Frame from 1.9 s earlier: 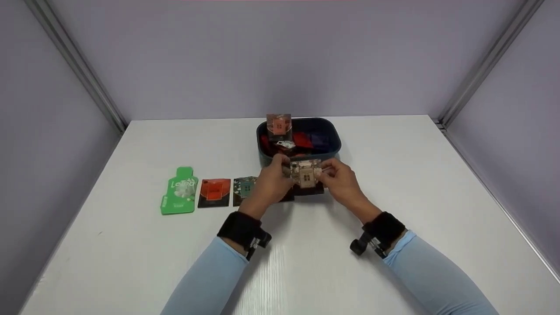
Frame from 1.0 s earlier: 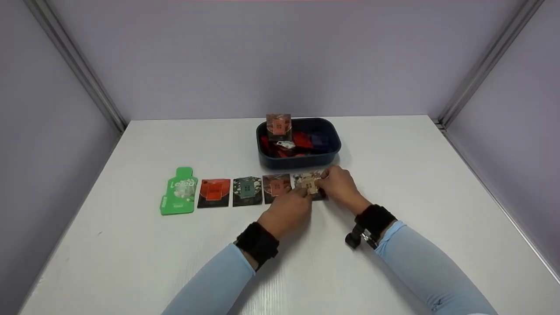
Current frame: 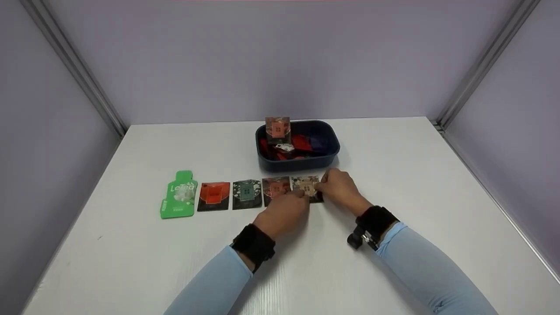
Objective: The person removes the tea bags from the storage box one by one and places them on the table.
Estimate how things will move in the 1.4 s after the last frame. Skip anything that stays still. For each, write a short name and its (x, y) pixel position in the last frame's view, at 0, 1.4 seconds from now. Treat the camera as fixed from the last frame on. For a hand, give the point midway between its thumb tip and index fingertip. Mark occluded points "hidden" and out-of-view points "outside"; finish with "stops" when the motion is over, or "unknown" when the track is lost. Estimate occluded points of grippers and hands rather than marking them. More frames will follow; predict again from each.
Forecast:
left hand: (300, 204) (292, 156)
right hand: (320, 188) (304, 149)

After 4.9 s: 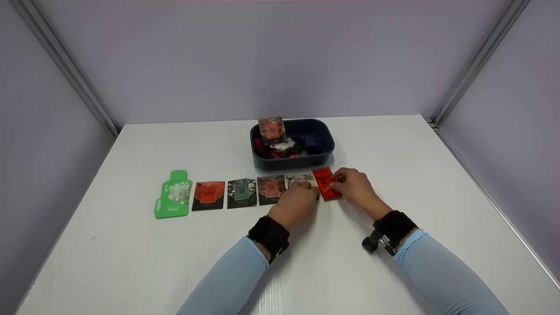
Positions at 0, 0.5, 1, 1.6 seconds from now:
left hand: (313, 195) (313, 197) (301, 183) (265, 156)
right hand: (330, 182) (329, 183) (325, 177) (295, 163)

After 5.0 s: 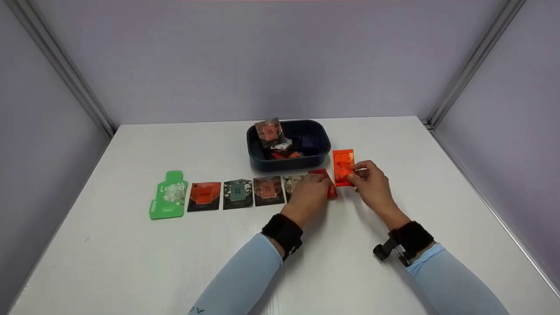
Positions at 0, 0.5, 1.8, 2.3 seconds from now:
shiny red tea packet: (344, 167) (344, 183) (344, 184) (345, 189)
left hand: (325, 188) (327, 193) (324, 188) (285, 158)
right hand: (349, 172) (351, 183) (351, 178) (320, 159)

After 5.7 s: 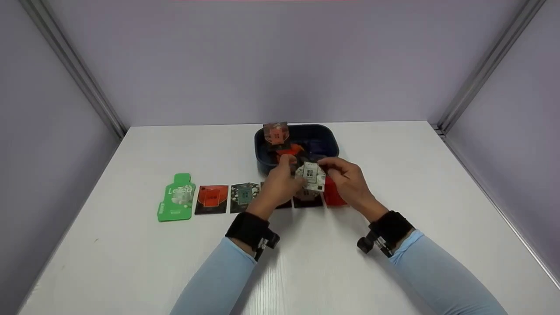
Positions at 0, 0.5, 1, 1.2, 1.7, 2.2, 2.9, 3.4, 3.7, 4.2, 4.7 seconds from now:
white and black tea bag: (311, 178) (312, 184) (320, 184) (323, 178) (349, 174) (383, 182) (380, 189) (378, 188) stops
left hand: (300, 167) (304, 176) (315, 174) (313, 172) (329, 171) (327, 191) (325, 192) (322, 192) (321, 196) (304, 191) (271, 179)
right hand: (322, 165) (325, 169) (321, 179) (329, 171) (353, 173) (388, 177) (387, 187) (387, 189) (386, 185) (368, 178) (344, 169)

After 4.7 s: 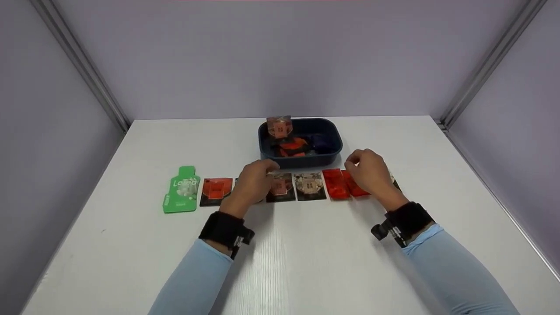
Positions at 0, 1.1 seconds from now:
left hand: (275, 172) (289, 153)
right hand: (347, 163) (296, 143)

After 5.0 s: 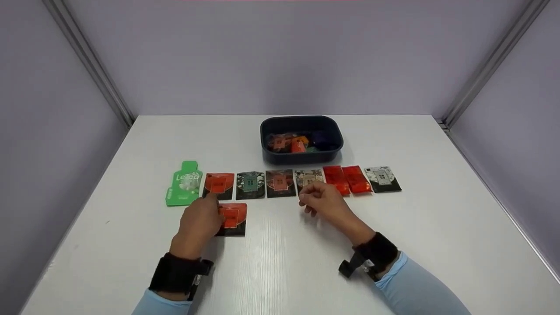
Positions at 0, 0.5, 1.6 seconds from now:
orange-red and black tea bag: (232, 219) (229, 216) (186, 220)
left hand: (217, 211) (231, 224) (186, 218)

